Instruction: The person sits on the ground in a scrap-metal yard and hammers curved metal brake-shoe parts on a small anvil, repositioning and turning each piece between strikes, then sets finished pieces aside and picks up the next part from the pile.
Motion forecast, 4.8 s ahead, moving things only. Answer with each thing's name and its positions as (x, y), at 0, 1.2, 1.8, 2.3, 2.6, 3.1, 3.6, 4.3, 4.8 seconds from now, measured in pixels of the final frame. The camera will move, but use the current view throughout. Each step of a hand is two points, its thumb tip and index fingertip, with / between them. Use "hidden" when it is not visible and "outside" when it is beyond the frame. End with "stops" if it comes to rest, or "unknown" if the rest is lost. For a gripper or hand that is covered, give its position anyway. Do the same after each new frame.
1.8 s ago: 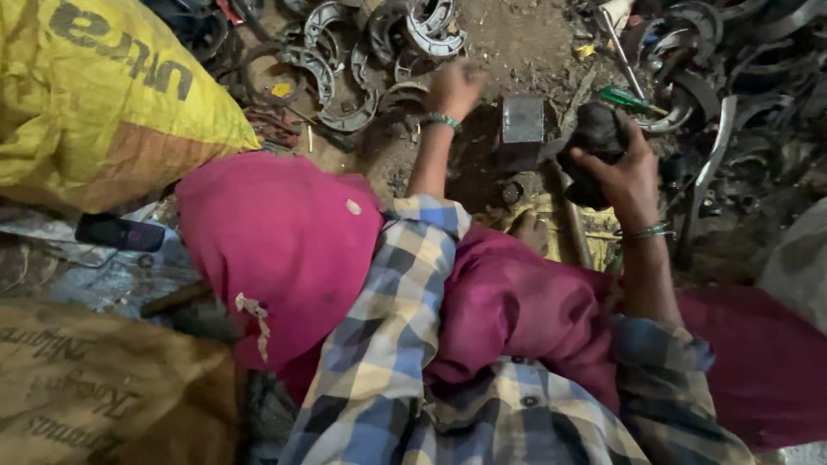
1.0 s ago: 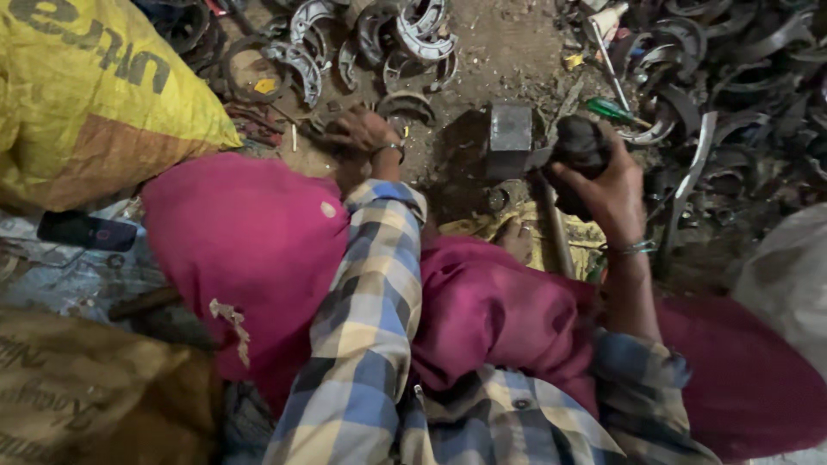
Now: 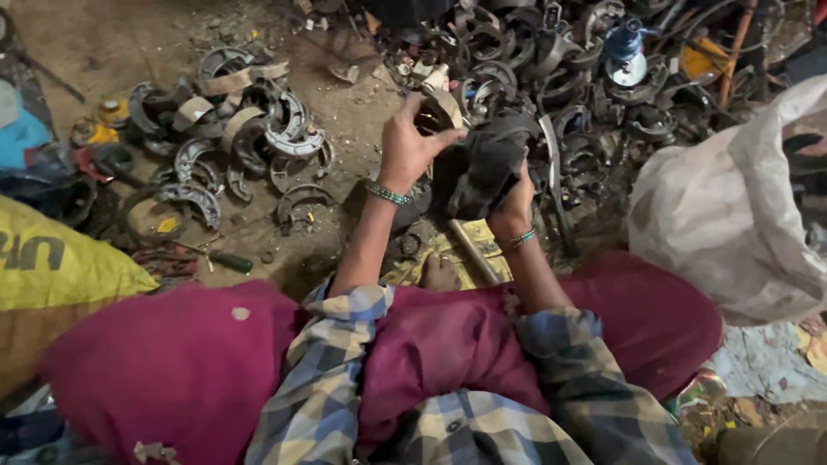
dark rag: (488, 165) (477, 166) (519, 147) (462, 155) (469, 147) (467, 150) (462, 151) (455, 152) (433, 170)
curved metal brake shoe: (445, 108) (472, 129) (541, 107) (458, 115) (463, 118) (468, 122) (464, 121) (467, 127) (441, 151)
left hand: (462, 131)/(436, 106) (483, 155)/(469, 125) (476, 150)/(474, 131) (430, 130)/(435, 113) (454, 153)/(463, 118) (470, 169)/(469, 126) (466, 165)/(462, 130) (467, 176)/(455, 118) (444, 193)/(427, 140)
right hand: (526, 144)/(496, 132) (471, 178)/(496, 136) (514, 153)/(546, 132) (456, 188)/(485, 139) (457, 176)/(495, 130) (449, 171)/(487, 135) (447, 175)/(478, 146) (441, 178)/(450, 157) (427, 198)/(433, 175)

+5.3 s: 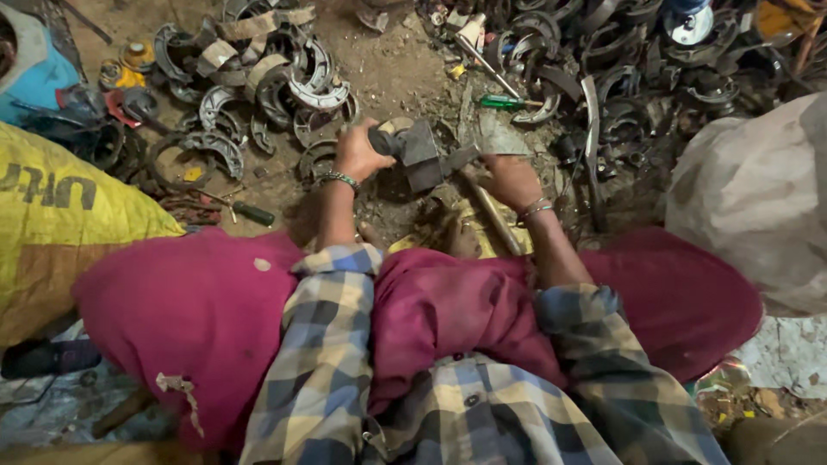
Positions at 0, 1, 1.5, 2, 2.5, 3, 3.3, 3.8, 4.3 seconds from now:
wooden-handled hammer: (482, 198) (474, 187) (475, 172) (473, 142) (435, 148) (423, 153) (423, 154) outside (424, 83)
dark rag: (381, 141) (393, 162) (389, 165) (396, 161) stops
curved metal brake shoe: (395, 127) (397, 151) (397, 151) (400, 148) (403, 148) (404, 146) (403, 146) (405, 149) (408, 153)
left hand: (396, 162)/(380, 124) (400, 174)/(383, 142) (400, 175)/(383, 148) (399, 175)/(386, 144) (407, 175)/(390, 146) (408, 172)/(392, 144) (405, 172)/(390, 142) (405, 177)/(389, 144) (409, 175)/(395, 147)
right hand: (471, 178)/(478, 157) (470, 207)/(499, 206) (469, 190)/(502, 172) (480, 175)/(491, 181) (450, 175)/(459, 175) (441, 179)/(459, 179) (439, 181)/(452, 178) outside (415, 87)/(432, 65)

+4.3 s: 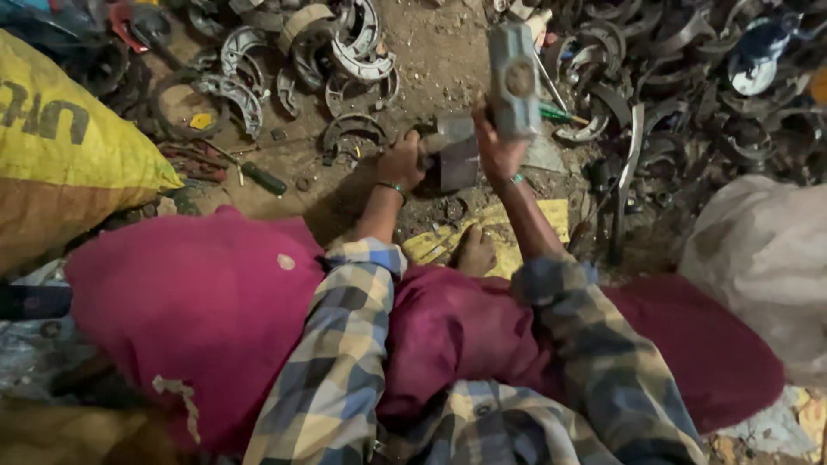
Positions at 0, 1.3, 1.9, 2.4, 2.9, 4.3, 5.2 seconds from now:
wooden-handled hammer: (512, 101) (473, 158) (730, 90) (598, 84) (475, 144) (562, 82) (491, 143)
left hand: (429, 166)/(421, 134) (424, 164)/(417, 134) (425, 162)/(418, 125) (429, 153)/(425, 110) (419, 141)/(421, 109) (425, 145)/(421, 125) (422, 131)/(426, 106)
right hand: (471, 85)/(493, 65) (463, 181)/(482, 184) (653, 118)/(656, 89) (576, 107)/(557, 133) (461, 156)/(484, 159) (515, 98)/(523, 106) (470, 143)/(492, 143)

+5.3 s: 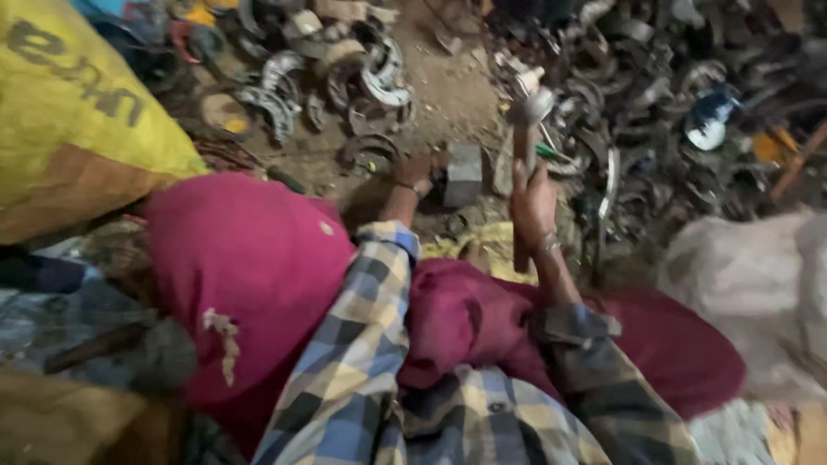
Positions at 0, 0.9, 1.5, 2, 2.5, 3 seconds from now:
wooden-handled hammer: (525, 142) (566, 121) (485, 162) (634, 114) (482, 173) (515, 161)
left hand: (426, 161)/(435, 128) (425, 173)/(429, 142) (428, 161)/(431, 130) (426, 179)/(427, 150) (433, 189)/(425, 145) (436, 191)/(431, 148)
right hand: (507, 152)/(520, 159) (556, 143)/(546, 154) (471, 177)/(485, 183) (595, 139)/(590, 121) (473, 185)/(485, 195) (507, 176)/(506, 186)

